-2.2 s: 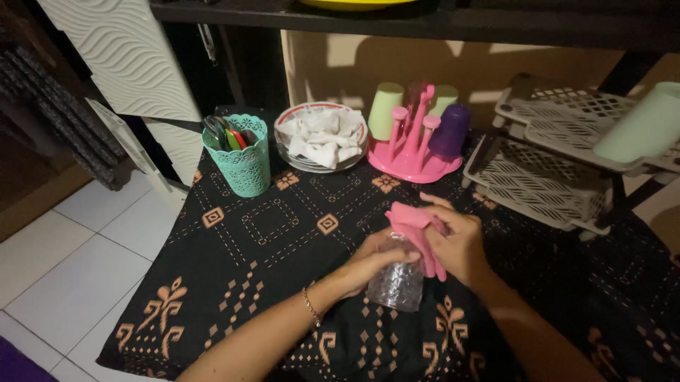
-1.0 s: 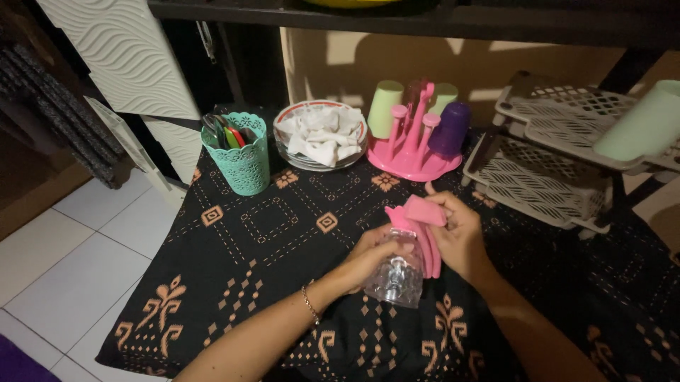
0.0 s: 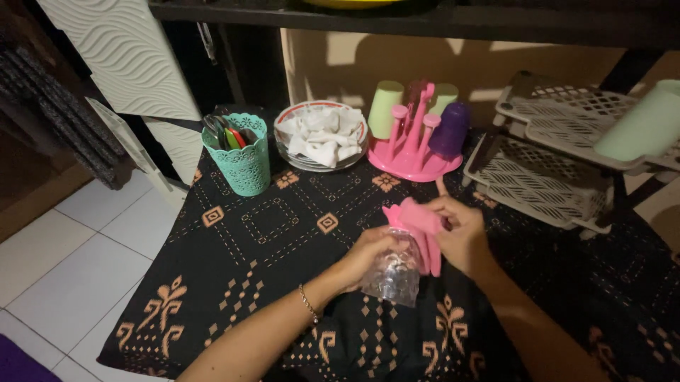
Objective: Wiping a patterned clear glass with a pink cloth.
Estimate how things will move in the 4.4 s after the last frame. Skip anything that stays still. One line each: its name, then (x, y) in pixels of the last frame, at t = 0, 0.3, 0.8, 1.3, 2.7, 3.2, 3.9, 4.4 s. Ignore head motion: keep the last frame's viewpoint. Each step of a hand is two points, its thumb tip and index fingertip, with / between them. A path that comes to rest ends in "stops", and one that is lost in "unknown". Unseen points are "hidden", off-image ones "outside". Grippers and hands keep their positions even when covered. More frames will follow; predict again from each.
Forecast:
left hand: (404, 246)/(412, 241) (404, 246)/(413, 242) (400, 236)/(417, 235) (402, 236)/(415, 240) (407, 241)/(412, 234) (397, 241)/(414, 228) (402, 213)/(404, 225) (393, 216)/(400, 226)
right hand: (421, 220)/(420, 217) (426, 216)/(421, 212) (425, 218)/(419, 213) (429, 219)/(421, 216) (424, 217)/(413, 208) (421, 224)/(411, 211) (427, 228)/(415, 198) (418, 220)/(408, 201)

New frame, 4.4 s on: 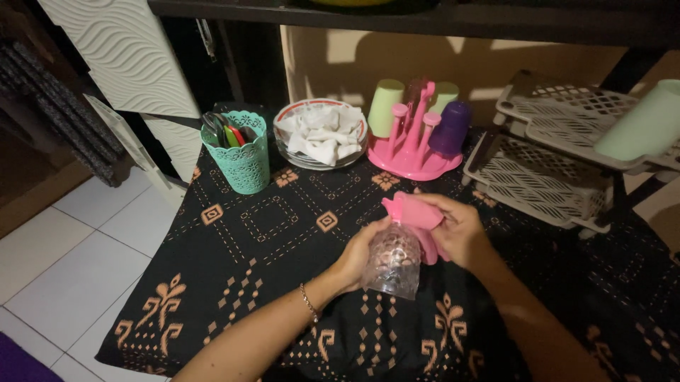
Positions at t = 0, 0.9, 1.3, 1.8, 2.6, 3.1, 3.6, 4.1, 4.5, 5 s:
clear patterned glass with pink flower-shaped top: (394, 255) (397, 255) (395, 257) (396, 258) (395, 259) (393, 257) (407, 260) (394, 261) stops
left hand: (392, 215)/(399, 226) (400, 218)/(403, 229) (401, 220)/(404, 232) (394, 221)/(401, 231) (388, 212)/(406, 231) (390, 212)/(401, 227) (398, 219)/(415, 230) (396, 218)/(410, 231) (391, 217)/(397, 234) (393, 213)/(397, 233)
right hand: (418, 219)/(407, 200) (423, 216)/(410, 201) (419, 226)/(406, 206) (414, 224)/(408, 202) (426, 213)/(416, 205) (424, 214)/(414, 203) (426, 210)/(423, 206) stops

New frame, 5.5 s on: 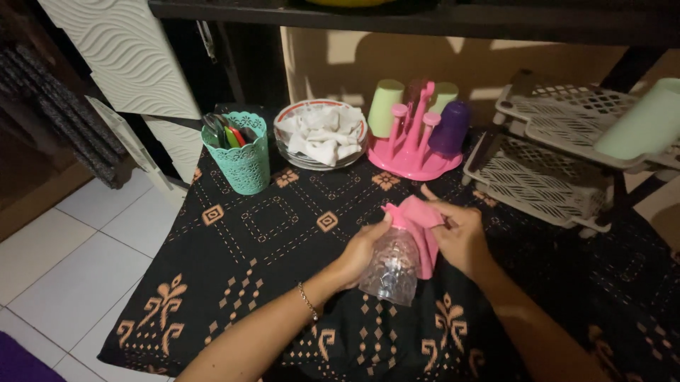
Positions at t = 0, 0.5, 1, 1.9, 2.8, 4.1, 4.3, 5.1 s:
left hand: (392, 218)/(400, 239) (393, 216)/(406, 240) (397, 223)/(410, 242) (388, 212)/(405, 237) (390, 217)/(403, 235) (393, 226)/(411, 231) (392, 227)/(408, 234) (384, 217)/(405, 240)
right hand: (425, 217)/(414, 207) (412, 226)/(406, 215) (420, 225)/(413, 212) (422, 213)/(417, 209) (433, 229)/(418, 216) (413, 227)/(399, 212) (429, 221)/(419, 213) (414, 222)/(416, 210)

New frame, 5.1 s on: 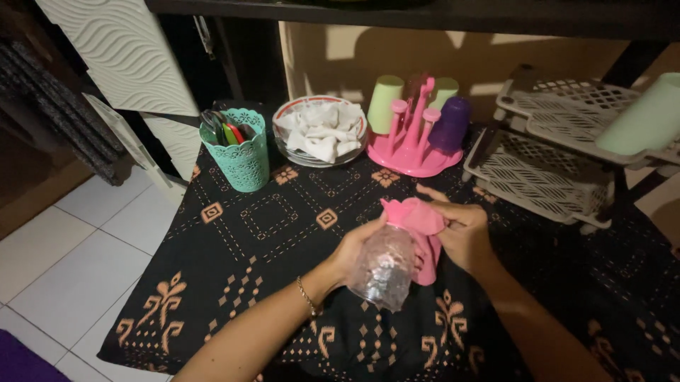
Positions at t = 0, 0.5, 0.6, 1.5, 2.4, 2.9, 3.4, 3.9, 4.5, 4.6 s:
clear patterned glass with pink flower-shaped top: (385, 261) (382, 235) (371, 233) (366, 226) (371, 230) (372, 231) (373, 232) (378, 237) stops
pink cloth: (423, 229) (395, 218) (388, 234) (389, 250) (395, 248) (403, 243) (395, 247) (405, 242) stops
left hand: (383, 215)/(404, 237) (381, 197)/(387, 201) (367, 191)/(377, 193) (363, 187)/(374, 182) (364, 190)/(381, 193) (365, 191)/(383, 203) (368, 188)/(384, 202) (374, 197)/(390, 207) (383, 202)/(393, 209) (383, 201)/(391, 207)
right hand: (413, 219)/(415, 208) (413, 224)/(385, 206) (397, 230)/(377, 220) (384, 259)/(372, 247) (393, 248)/(371, 251) (394, 267)/(385, 250) (389, 267)/(376, 253) (400, 272)/(387, 245) (393, 256)/(375, 256) (399, 256)/(382, 254)

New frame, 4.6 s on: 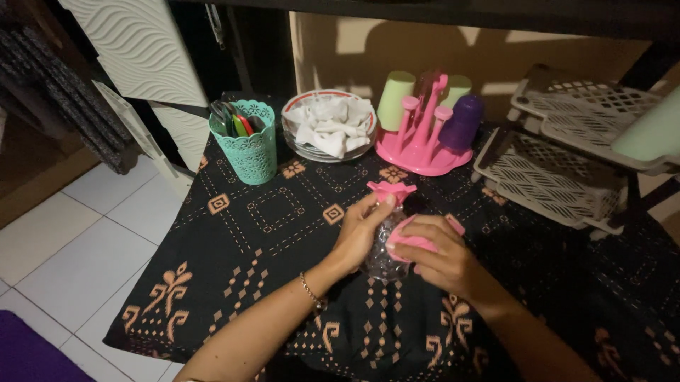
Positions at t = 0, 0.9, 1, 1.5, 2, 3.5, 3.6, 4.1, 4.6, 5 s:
clear patterned glass with pink flower-shaped top: (388, 236) (392, 240) (390, 240) (391, 241) (389, 238) (380, 227) (381, 227) (360, 208) (366, 209) (372, 215)
pink cloth: (414, 240) (416, 240) (418, 235) (413, 238) (414, 237) (404, 264) (401, 255) (390, 250) (390, 248) (396, 250)
left hand: (395, 198)/(402, 204) (406, 207)/(407, 208) (402, 207)/(404, 209) (404, 209)/(407, 211) (393, 199)/(403, 208) (378, 187)/(392, 199) (379, 191)/(389, 207) (330, 168)/(366, 176) (335, 183)/(370, 183) (343, 180)/(383, 183)
right hand: (408, 254)/(391, 251) (409, 257)/(391, 248) (411, 260)/(394, 244) (402, 261)/(392, 239) (410, 252)/(394, 239) (409, 231)/(391, 228) (409, 236)/(387, 228) (386, 249)/(379, 243) (395, 258)/(384, 248) (412, 231)/(411, 213)

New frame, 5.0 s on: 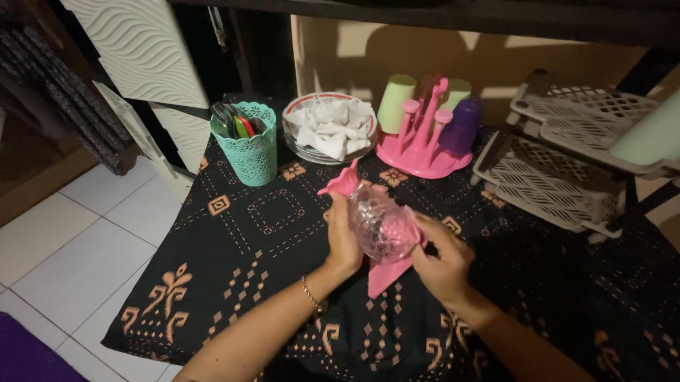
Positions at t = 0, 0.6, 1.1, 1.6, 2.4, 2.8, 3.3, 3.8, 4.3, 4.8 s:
clear patterned glass with pink flower-shaped top: (373, 216) (375, 212) (381, 223) (390, 222) (371, 219) (382, 235) stops
pink cloth: (396, 251) (398, 223) (409, 234) (422, 234) (380, 233) (408, 240) (390, 222) (405, 230) (401, 244) (402, 249)
left hand: (345, 181)/(384, 184) (348, 195)/(380, 193) (362, 198)/(384, 196) (391, 195)/(401, 190) (369, 203)/(378, 199) (376, 214)/(389, 208) (375, 216)/(380, 202) (378, 216)/(386, 208) (378, 217)/(393, 209) (373, 214)/(383, 199)
right hand: (412, 233)/(411, 214) (380, 260)/(374, 250) (397, 232)/(399, 208) (422, 229)/(412, 201) (384, 260)/(375, 218) (413, 240)/(407, 227) (392, 244)/(381, 234) (385, 269)/(374, 252) (407, 236)/(394, 224) (403, 239)/(392, 223)

